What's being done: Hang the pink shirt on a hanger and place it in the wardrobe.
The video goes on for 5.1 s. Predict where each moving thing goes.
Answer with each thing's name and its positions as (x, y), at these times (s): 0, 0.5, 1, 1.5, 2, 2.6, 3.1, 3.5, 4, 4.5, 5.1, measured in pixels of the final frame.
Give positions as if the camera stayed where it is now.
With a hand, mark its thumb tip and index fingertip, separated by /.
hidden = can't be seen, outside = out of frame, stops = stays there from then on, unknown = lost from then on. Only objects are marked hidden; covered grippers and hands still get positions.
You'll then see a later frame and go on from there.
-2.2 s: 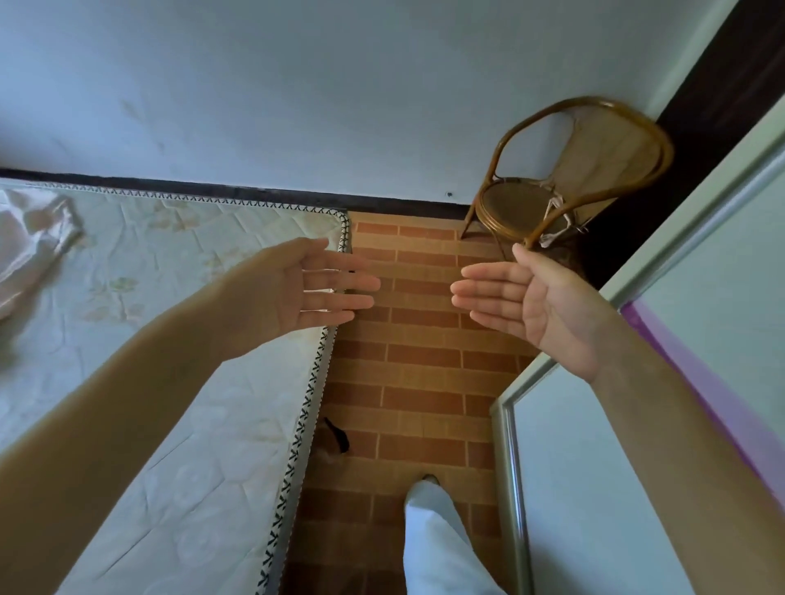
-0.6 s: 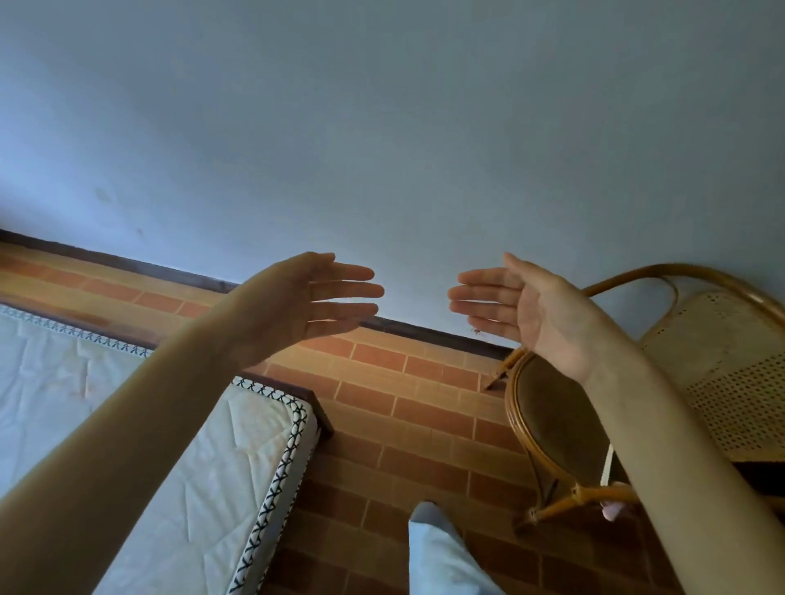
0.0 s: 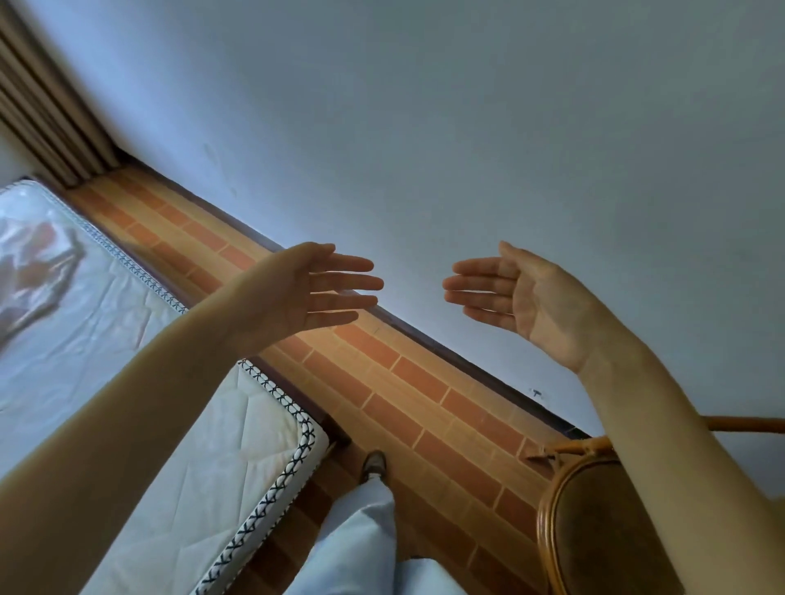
left hand: (333, 252)/(372, 270) (242, 134)/(273, 151) (191, 118)/(218, 128) (128, 70)/(155, 84) (2, 64)/(34, 75) outside outside outside outside outside outside
right hand: (499, 247)/(453, 273) (351, 112)/(326, 136) (279, 86)/(265, 109) (197, 40)/(189, 62) (71, 26)/(68, 48) (43, 19)/(40, 40) outside outside outside outside outside

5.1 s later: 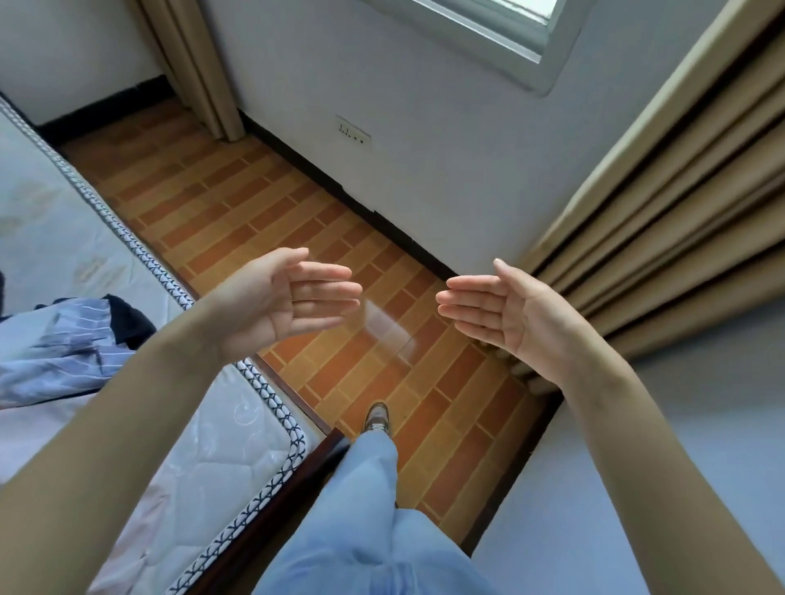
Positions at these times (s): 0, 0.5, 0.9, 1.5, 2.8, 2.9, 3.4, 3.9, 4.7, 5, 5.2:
pale pink shirt: (55, 448) (55, 448) (55, 448) (55, 448) (55, 448) (55, 448) (55, 448) (55, 448) outside outside outside
left hand: (310, 255)/(351, 279) (201, 108)/(246, 127) (147, 86)/(191, 93) (88, 61)/(124, 76) outside outside outside outside outside outside outside
right hand: (492, 264)/(445, 287) (348, 74)/(322, 106) (273, 31)/(257, 65) outside/(166, 31) outside outside outside outside outside outside outside

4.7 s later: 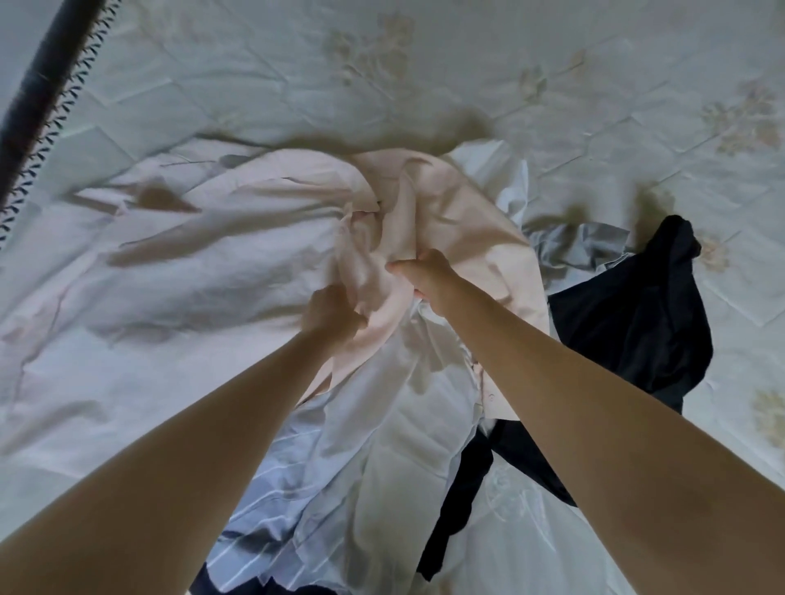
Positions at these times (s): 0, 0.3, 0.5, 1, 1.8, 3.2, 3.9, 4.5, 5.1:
pale pink shirt: (251, 276) (233, 280) (198, 282) hidden hidden hidden hidden hidden hidden
left hand: (366, 322)/(350, 301) (343, 275)/(342, 297) (315, 229)/(319, 254) unknown
right hand: (384, 267)/(398, 269) (408, 257)/(397, 257) (408, 206)/(395, 201) unknown

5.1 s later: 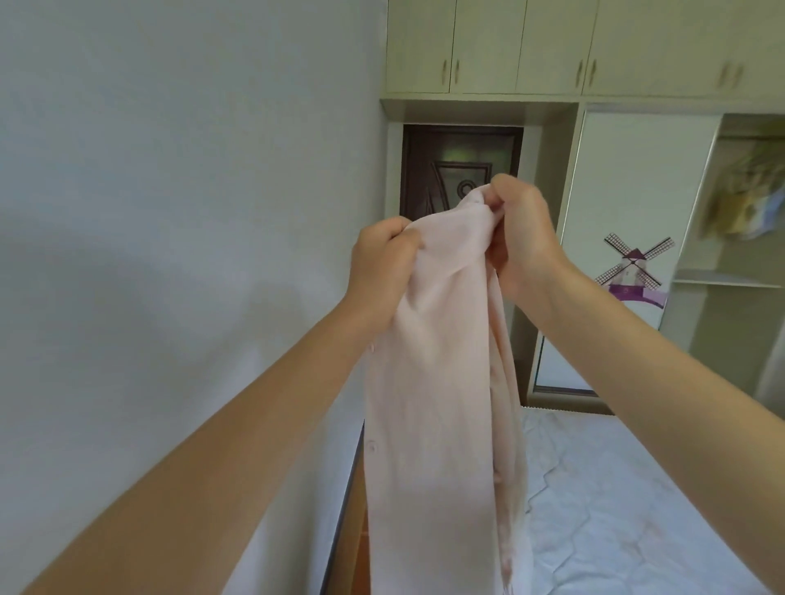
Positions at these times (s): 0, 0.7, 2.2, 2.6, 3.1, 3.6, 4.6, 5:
pale pink shirt: (442, 405) (449, 302) (442, 262) (444, 257) (447, 251) (454, 252) stops
left hand: (417, 245)/(399, 251) (442, 233)/(437, 239) (441, 230)/(440, 233) (443, 230)/(443, 235) (446, 229)/(447, 231) (450, 236)/(453, 239) (463, 222)/(458, 226) (468, 222)/(462, 224)
right hand: (479, 208)/(480, 222) (470, 220)/(464, 225) (454, 221)/(452, 223) (454, 221)/(454, 223) (456, 221)/(456, 223) (464, 221)/(463, 221) (477, 232)/(484, 231) (462, 233)/(462, 226)

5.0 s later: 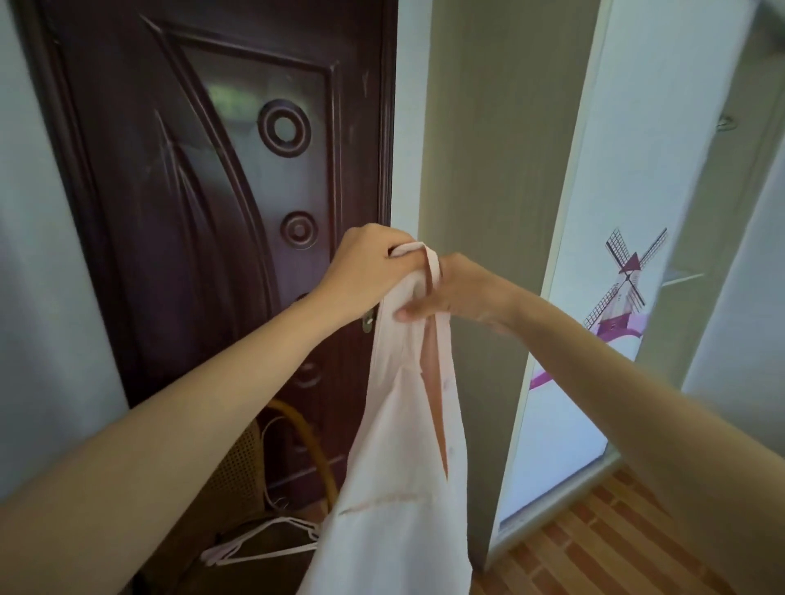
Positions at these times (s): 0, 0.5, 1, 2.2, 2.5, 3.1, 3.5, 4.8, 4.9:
pale pink shirt: (399, 448) (427, 421) (445, 413) (392, 453) (420, 445) (390, 466) (372, 378) (251, 560) (237, 574)
left hand: (417, 255)/(391, 273) (407, 348)/(408, 338) (389, 295)/(385, 312) (385, 340)/(350, 323) (346, 355)/(330, 349) (316, 340)/(300, 346) (329, 208)/(318, 221) (190, 505)/(190, 534) (174, 516)/(171, 546)
right hand: (397, 318)/(385, 281) (432, 238)/(434, 245) (508, 245)/(518, 262) (401, 279)/(420, 277) (443, 246)/(464, 243) (492, 359)/(508, 359) (457, 230)/(466, 234) (263, 474)/(275, 461) (260, 483)/(266, 473)

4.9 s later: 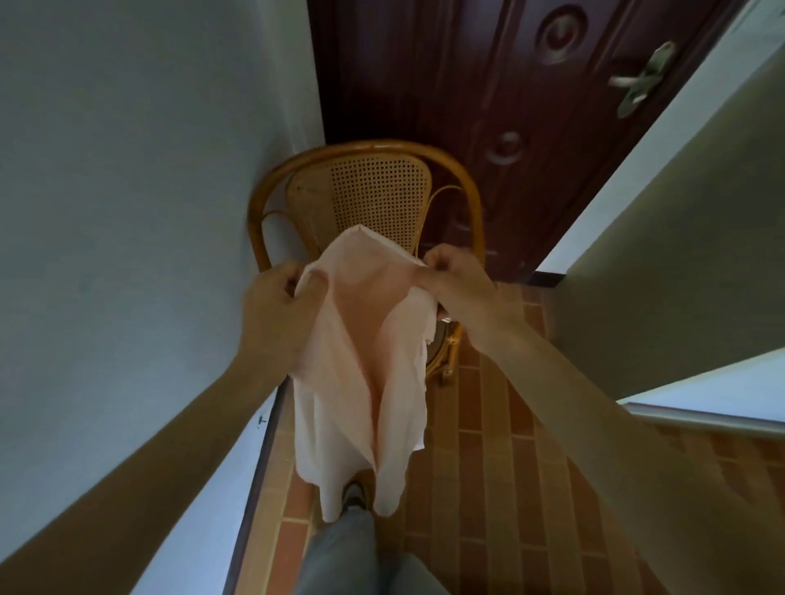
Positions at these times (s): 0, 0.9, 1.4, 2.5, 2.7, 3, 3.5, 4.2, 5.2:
pale pink shirt: (364, 362) (366, 273) (382, 272) (371, 272) (359, 272) (334, 266) (358, 229) (522, 154) (598, 91)
pink and white clothes hanger: (444, 318) (444, 318) (406, 253) (394, 203) (383, 164) (334, 13) hidden hidden hidden
left hand: (318, 269)/(308, 300) (341, 230)/(341, 237) (370, 230)/(368, 237) (352, 233)/(352, 237) (338, 224)/(333, 227) (323, 172)/(307, 181) (398, 29)/(388, 50) outside unknown
right hand: (416, 277)/(428, 273) (418, 277)/(417, 276) (429, 286)/(434, 285) (406, 250)/(405, 258) (401, 228)/(401, 235) (403, 174)/(405, 182) (501, 10)/(475, 29) outside outside

